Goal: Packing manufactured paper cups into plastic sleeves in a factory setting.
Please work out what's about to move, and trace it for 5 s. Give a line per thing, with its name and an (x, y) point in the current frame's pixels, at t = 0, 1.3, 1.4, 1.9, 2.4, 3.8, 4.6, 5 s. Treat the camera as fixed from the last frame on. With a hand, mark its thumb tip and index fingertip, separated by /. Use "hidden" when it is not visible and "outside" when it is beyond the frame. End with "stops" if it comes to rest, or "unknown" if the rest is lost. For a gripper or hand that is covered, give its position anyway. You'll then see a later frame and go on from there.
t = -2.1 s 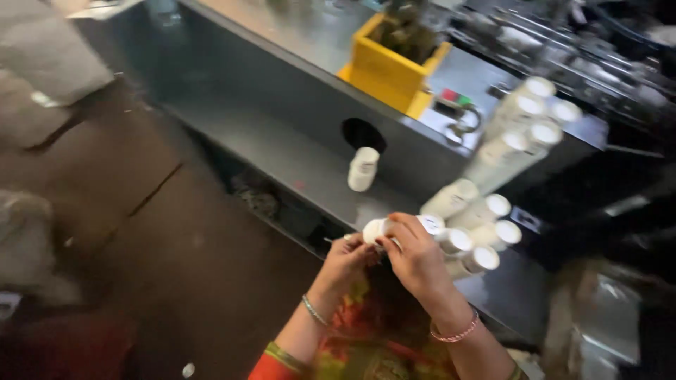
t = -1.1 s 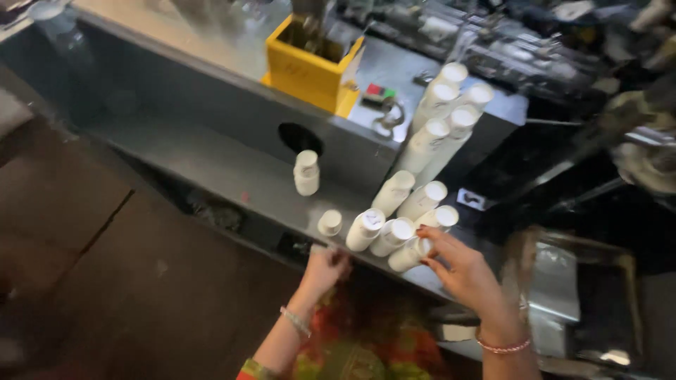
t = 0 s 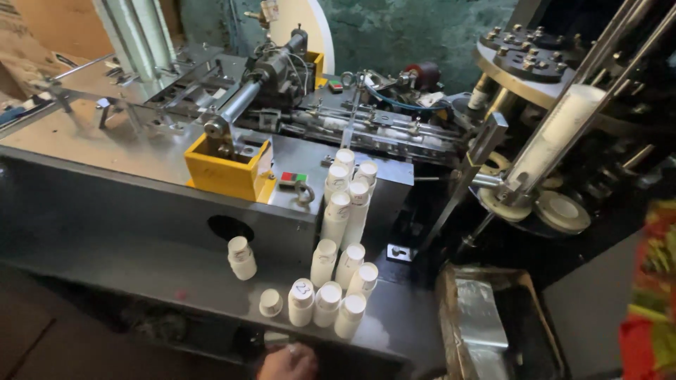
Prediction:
stack of white paper cups: (553, 142) (405, 337) (407, 337) (399, 331) (432, 319) (374, 330) (349, 336) (321, 330)
left hand: (306, 357)/(309, 355) (379, 368)/(368, 348) (373, 366)/(368, 355) (374, 351)/(374, 359) (389, 345)/(386, 360) (278, 324)/(267, 307) (339, 318)/(341, 297) (329, 319)/(332, 316)
right hand: (632, 126)/(633, 103) (399, 364)/(396, 328) (400, 360)/(394, 326) (393, 354)/(389, 320) (408, 339)/(410, 309) outside/(383, 357) (375, 341)/(380, 310) (390, 341)/(392, 316)

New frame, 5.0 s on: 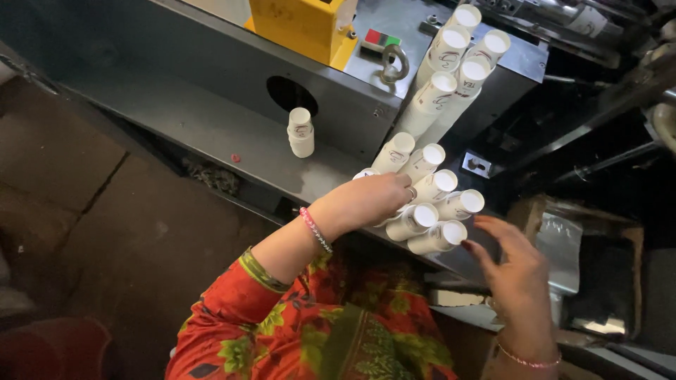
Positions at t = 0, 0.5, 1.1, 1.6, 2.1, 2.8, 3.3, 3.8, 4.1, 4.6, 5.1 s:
short stack of white paper cups: (412, 222) (410, 221) (423, 196) stops
stack of white paper cups: (461, 95) (461, 95) (466, 100) (524, 197) (512, 229) (496, 249) (474, 256) (439, 226) (437, 221) (433, 221) (485, 254)
left hand: (397, 207)/(401, 204) (399, 208)/(404, 204) (383, 262)/(388, 244) (382, 268)/(389, 262) (397, 253)/(392, 252) (435, 248)/(424, 243) (430, 267)/(428, 242) (401, 240)/(389, 245) (403, 239)/(393, 244) (410, 236)/(402, 247) (390, 252)/(378, 255)
right hand: (465, 245)/(474, 221) (428, 229)/(429, 219) (445, 125)/(458, 108) (504, 222)/(511, 202) (463, 242)/(486, 230) (444, 265)/(454, 248) (466, 278)/(474, 232) (431, 243)/(451, 212) (428, 237)/(433, 218) (424, 239)/(436, 211) (454, 258)/(475, 236)

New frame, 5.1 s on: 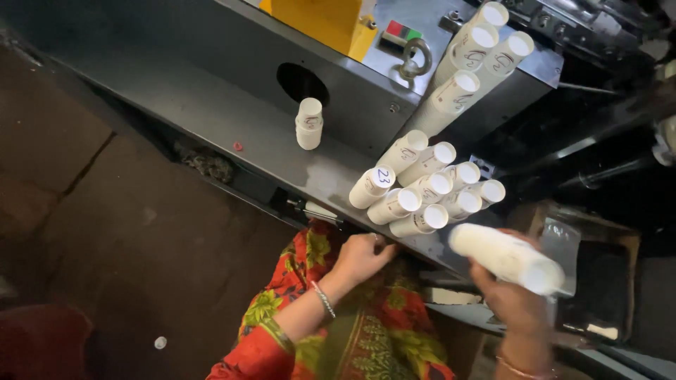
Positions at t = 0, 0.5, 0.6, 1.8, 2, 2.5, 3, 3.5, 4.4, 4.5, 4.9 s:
stack of white paper cups: (505, 258) (442, 239) (442, 238) hidden hidden hidden hidden hidden hidden hidden hidden
stack of white paper cups: hidden hidden hidden outside outside (659, 180) (456, 274) (469, 253) (468, 243) (468, 243) (508, 230)
left hand: (396, 248)/(383, 249) (388, 229)/(384, 228) (388, 229)/(385, 228) (452, 252)/(451, 250) (432, 273)/(435, 270) (413, 259)/(428, 275) (411, 264)/(427, 249) (438, 266)/(432, 237) (442, 255)/(434, 256) (443, 255)/(435, 258) (443, 251)/(440, 263)
right hand: (466, 258)/(488, 236) (425, 251)/(444, 239) (426, 251)/(443, 239) outside outside outside (495, 289)/(494, 261) (469, 275)/(480, 237) (461, 259)/(480, 226) (461, 259)/(480, 226) (485, 247)/(510, 210)

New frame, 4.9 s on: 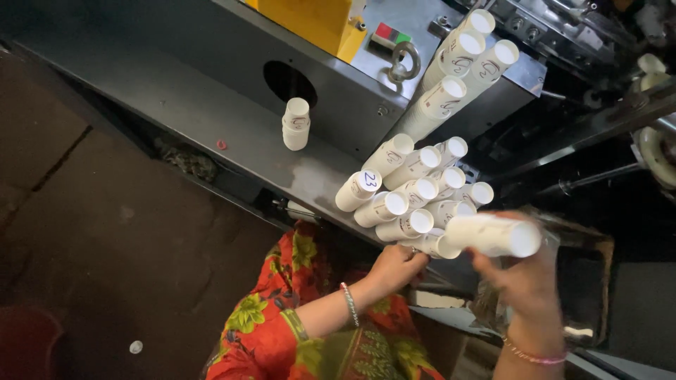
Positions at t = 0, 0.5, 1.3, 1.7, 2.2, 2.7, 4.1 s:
stack of white paper cups: (492, 235) (473, 73) hidden hidden hidden hidden hidden
stack of white paper cups: (433, 109) (433, 109) (534, 162) (430, 245) (438, 237) (441, 244) hidden
stack of white paper cups: (486, 73) (486, 73) (486, 73) (486, 73) (486, 73) (486, 73) (539, 54)
left hand: (426, 255)/(423, 267) (451, 272)/(439, 269) (403, 263)/(397, 258) (413, 228)/(414, 219) (410, 249)/(406, 253) (424, 256)/(419, 257) (426, 286)/(420, 284)
right hand: (469, 252)/(495, 215) (446, 96)/(476, 62) (471, 183)/(490, 160) (408, 257)/(422, 242) (419, 260)/(431, 245) (439, 257)/(451, 228) (496, 92)/(504, 70)

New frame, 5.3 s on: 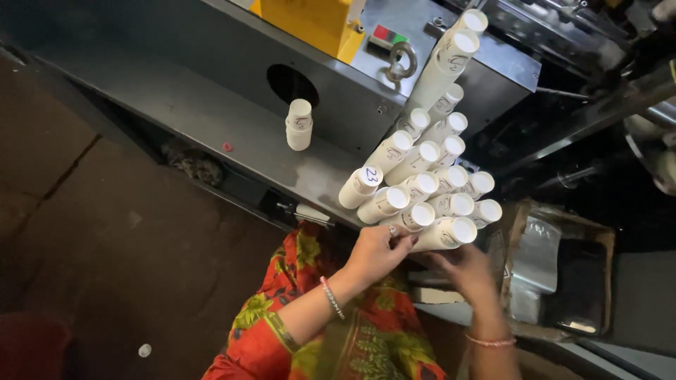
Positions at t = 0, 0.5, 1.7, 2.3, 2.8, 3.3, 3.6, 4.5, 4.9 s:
clear plastic sleeve: hidden hidden hidden hidden hidden (554, 232) (529, 282) (451, 321) (460, 269)
left hand: (413, 239)/(411, 235) (430, 254)/(425, 261) (389, 269)/(384, 268) (413, 302)/(405, 303) (415, 303)/(405, 301) (412, 294)/(399, 296) (440, 281)/(433, 284) (436, 290)/(435, 304) (436, 268)/(439, 263)
right hand: (429, 256)/(437, 239) (442, 248)/(465, 223) (581, 146)/(565, 115) unknown

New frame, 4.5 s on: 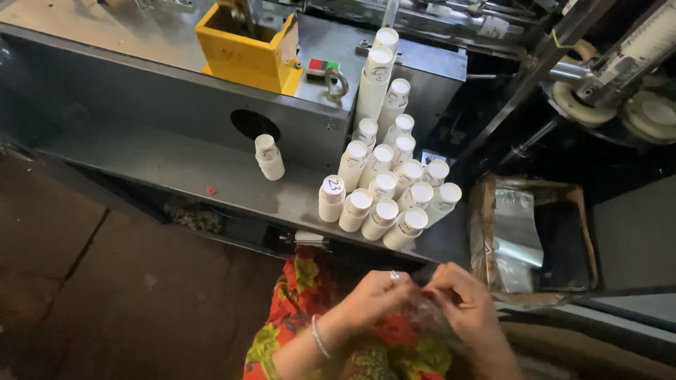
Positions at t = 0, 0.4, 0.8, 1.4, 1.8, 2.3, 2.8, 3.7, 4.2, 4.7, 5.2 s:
stack of white paper cups: (406, 228) (406, 228) (406, 263) (439, 318) (451, 333) hidden hidden hidden hidden hidden hidden
short stack of white paper cups: (443, 203) (443, 203) (443, 203) (443, 203) (443, 203) (443, 203) (443, 203) (417, 239) (407, 231) (407, 231) (405, 249)
clear plastic sleeve: (431, 315) (432, 264) (436, 271) (439, 311) (453, 327) hidden hidden hidden hidden hidden hidden
clear plastic sleeve: hidden hidden hidden hidden hidden (520, 217) (477, 274) (423, 334) (418, 314) (439, 317) (408, 267)
left hand: (410, 288)/(413, 302) (408, 267)/(410, 262) (382, 258)/(382, 253) (428, 276)/(434, 282) (443, 318)/(439, 300) (425, 295)/(422, 293) (426, 270)/(427, 269) (406, 298)/(408, 295) (411, 292)/(421, 274) (412, 289)/(412, 295) (383, 253)/(385, 249)
right hand: (426, 292)/(429, 293) (436, 240)/(435, 244) (411, 252)/(408, 244) (458, 282)/(456, 273) (462, 332)/(470, 325) (511, 228)/(509, 218) (488, 279)/(488, 275) (422, 243)/(436, 227) (412, 295)/(407, 282) (431, 270)/(430, 272) (421, 241)/(420, 234)

